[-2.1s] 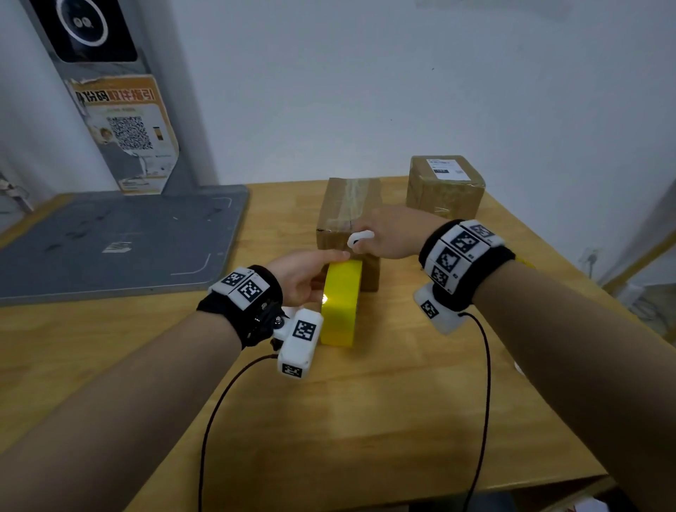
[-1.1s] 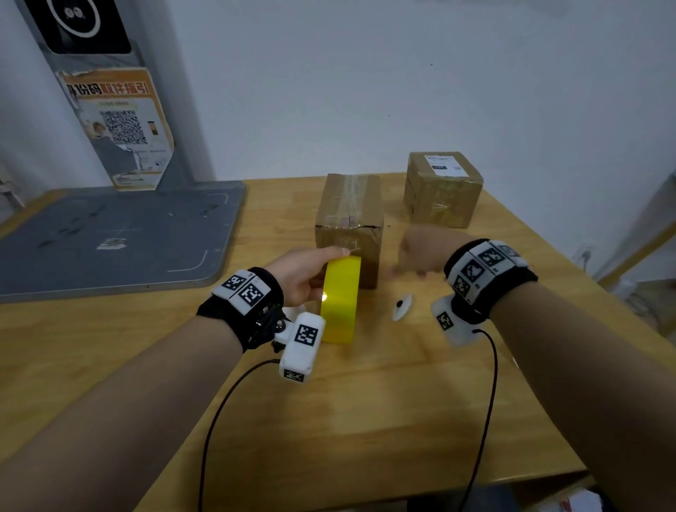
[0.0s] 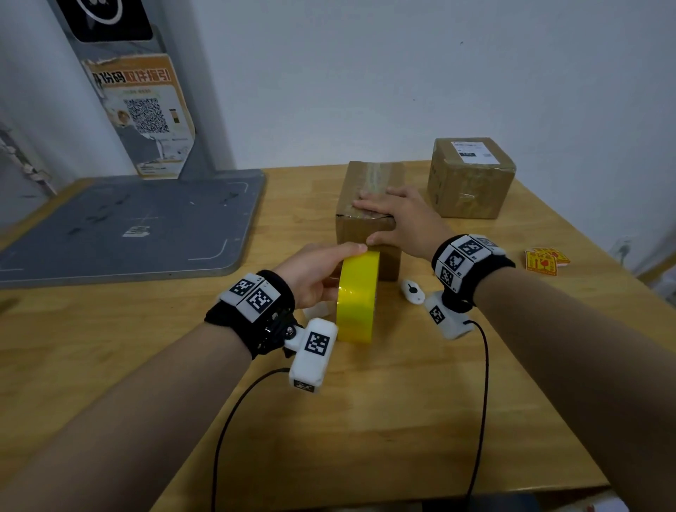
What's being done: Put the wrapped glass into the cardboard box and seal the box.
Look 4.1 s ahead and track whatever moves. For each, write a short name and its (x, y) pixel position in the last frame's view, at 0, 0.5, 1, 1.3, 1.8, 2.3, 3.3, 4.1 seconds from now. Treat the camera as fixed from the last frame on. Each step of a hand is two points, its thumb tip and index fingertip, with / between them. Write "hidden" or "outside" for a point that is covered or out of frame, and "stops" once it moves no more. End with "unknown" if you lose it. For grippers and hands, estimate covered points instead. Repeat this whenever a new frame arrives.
yellow tape roll: (357, 296) (360, 296) (383, 241) (385, 239) (400, 249) (425, 266) (467, 227) (445, 224)
left hand: (367, 247)/(365, 254) (369, 246)/(368, 255) (371, 193)/(370, 191) (343, 181)/(347, 174) (371, 197)/(372, 203) (339, 172)/(348, 175) (303, 208)/(304, 207) (336, 209)/(340, 210)
right hand: (367, 242)/(355, 199) (381, 224)/(371, 208) (386, 221)/(378, 233) (385, 229)/(383, 238) (398, 241)/(395, 251) (434, 212)/(426, 247) (431, 207)/(485, 216) (414, 198)/(456, 211)

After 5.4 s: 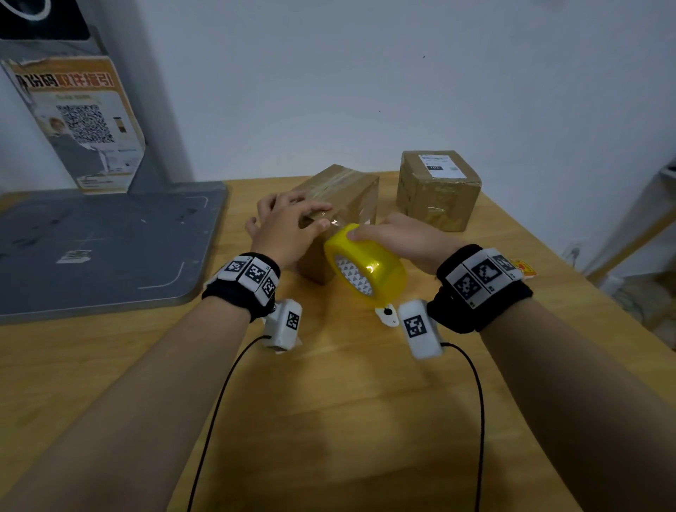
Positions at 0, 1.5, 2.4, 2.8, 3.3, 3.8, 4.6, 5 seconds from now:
yellow tape roll: (365, 265) (355, 289) (363, 300) (366, 300) (367, 300) (372, 305) (372, 312) (372, 311)
small white oval cutter: (388, 314) (391, 318) (343, 233) (337, 242) (346, 240) (384, 217) (371, 250) (399, 301)
left hand: (328, 220)/(331, 209) (341, 251)/(342, 261) (350, 251)/(352, 261) (354, 250)/(356, 259) (355, 251)/(357, 261) (363, 255)/(360, 259) (363, 262)/(364, 263) (357, 259)/(360, 261)
right hand: (340, 233)/(361, 251) (389, 322)/(407, 315) (344, 230)/(348, 232) (335, 240)/(337, 240) (345, 237)/(345, 238) (381, 220)/(390, 227) (367, 253)/(382, 264) (391, 285)/(403, 295)

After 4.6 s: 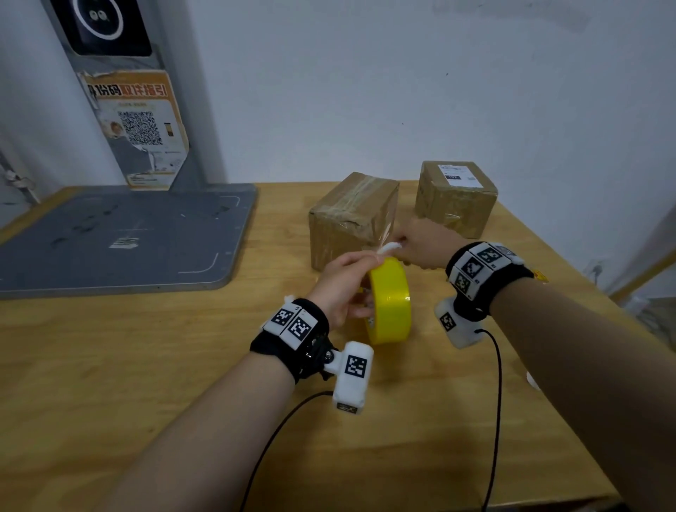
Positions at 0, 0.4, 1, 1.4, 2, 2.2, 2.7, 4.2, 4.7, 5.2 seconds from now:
yellow tape roll: (388, 300) (388, 299) (336, 283) (374, 282) (440, 225) (432, 255) (422, 247) stops
small white oval cutter: (389, 249) (413, 298) (404, 299) stops
left hand: (382, 257)/(382, 258) (376, 254)/(378, 257) (334, 242)/(336, 228) (376, 236)/(378, 243) (395, 197)/(399, 198) (333, 184)/(340, 176) (348, 216)/(353, 202) (324, 226)/(327, 211) (322, 217)/(325, 207) (325, 212)/(332, 214)
right hand: (385, 250)/(398, 261) (406, 281)/(417, 292) (343, 237)/(344, 238) (381, 240)/(384, 242) (427, 231)/(442, 197) (425, 265)/(420, 249) (355, 222)/(354, 214) (389, 227)/(385, 217) (390, 222)/(389, 219) (389, 219)/(396, 243)

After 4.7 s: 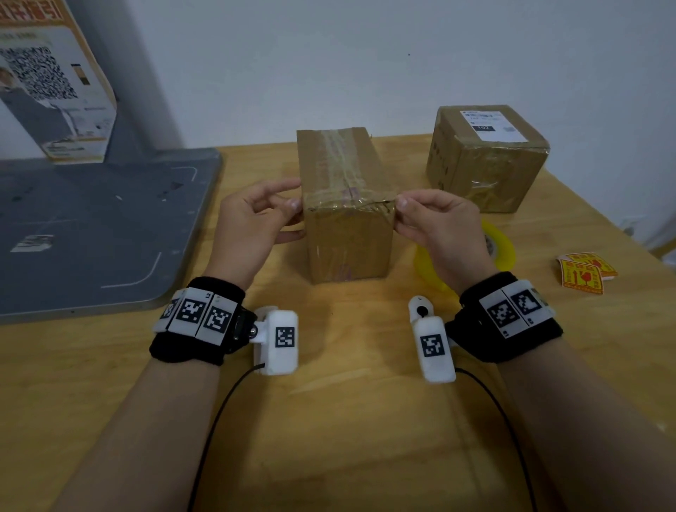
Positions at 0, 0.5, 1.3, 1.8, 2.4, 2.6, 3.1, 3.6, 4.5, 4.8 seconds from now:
yellow tape roll: (470, 254) (470, 254) (470, 254) (470, 254) (470, 254) (483, 269) (637, 235) hidden hidden hidden
long cardboard box: (346, 205) (346, 203) (345, 231) (278, 239) (340, 249) (351, 250) stops
left hand: (298, 201)/(302, 185) (300, 194)/(313, 196) (349, 259)/(351, 204) (279, 210)/(239, 181) (327, 218)/(332, 214) (366, 213)/(371, 239) (399, 151)/(410, 124) (491, 116)/(473, 105) (349, 162)/(366, 179) (311, 120)/(324, 145)
right hand: (400, 203)/(399, 199) (398, 200)/(409, 234) (403, 165)/(406, 153) (341, 173)/(340, 165) (420, 229)/(420, 244) (441, 294)/(451, 262) (537, 191)/(507, 189) (517, 203)/(474, 191) (565, 232)/(496, 302) (616, 288)/(510, 304)

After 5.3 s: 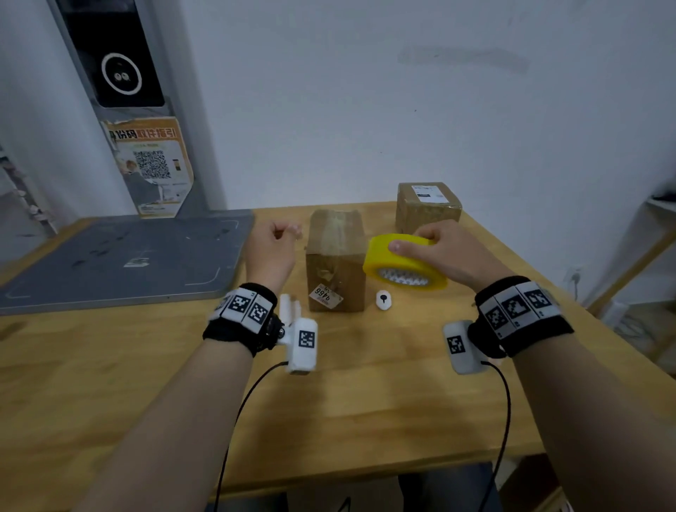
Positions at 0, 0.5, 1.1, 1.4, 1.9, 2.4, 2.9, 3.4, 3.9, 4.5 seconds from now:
yellow tape roll: (406, 264) (404, 243) (379, 243) (371, 238) (367, 235) (370, 234) (371, 244) (354, 242) (356, 254) (344, 267)
long cardboard box: (336, 260) (336, 260) (336, 260) (336, 260) (337, 247) (342, 246) (342, 243) (349, 232) (355, 233) (351, 237)
left hand: (290, 220)/(296, 227) (279, 245)/(281, 249) (287, 247)/(290, 252) (299, 243)/(303, 245) (312, 222)/(300, 218) (328, 226)/(316, 224) (317, 229)/(302, 229) (335, 241)/(349, 235) (341, 240)/(341, 226) (347, 258)/(345, 267)
right hand: (389, 241)/(417, 260) (381, 238)/(418, 245) (369, 241)/(406, 254) (367, 237)/(402, 253) (366, 236)/(401, 251) (364, 237)/(399, 252) (365, 241)/(384, 264) (346, 239)/(366, 260) (348, 237)/(375, 253) (380, 272)/(390, 284)

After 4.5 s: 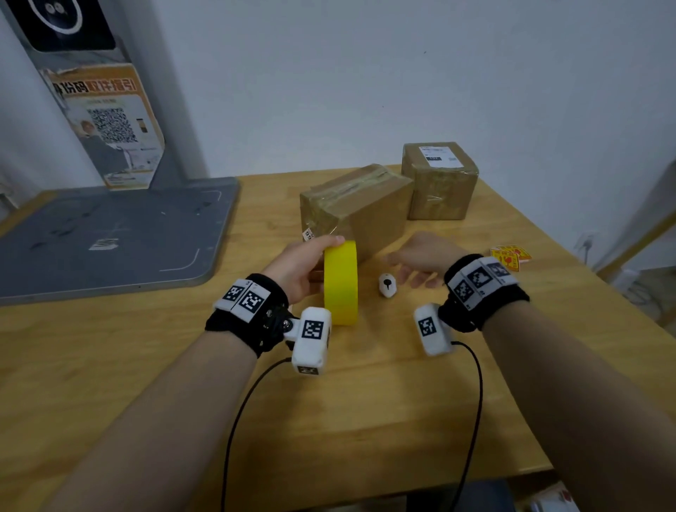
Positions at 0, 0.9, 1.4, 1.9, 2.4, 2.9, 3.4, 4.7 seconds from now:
yellow tape roll: (340, 282) (352, 287) (372, 287) (374, 289) (394, 289) (392, 290) (390, 290) (402, 304)
small white oval cutter: (388, 284) (362, 198) (365, 184) (376, 195) (373, 216) (360, 227) (362, 231) (424, 288)
left hand: (345, 240)/(342, 251) (353, 241)/(350, 255) (368, 243)/(361, 262) (367, 244)/(367, 262) (377, 249)/(375, 250) (375, 249)/(375, 249) (375, 249)/(375, 250) (395, 263)/(387, 253)
right hand: (384, 255)/(395, 269) (352, 189)/(361, 196) (362, 176)/(362, 184) (378, 193)/(369, 197) (364, 221)/(378, 223) (355, 235)/(356, 233) (366, 237)/(364, 236) (390, 248)/(395, 255)

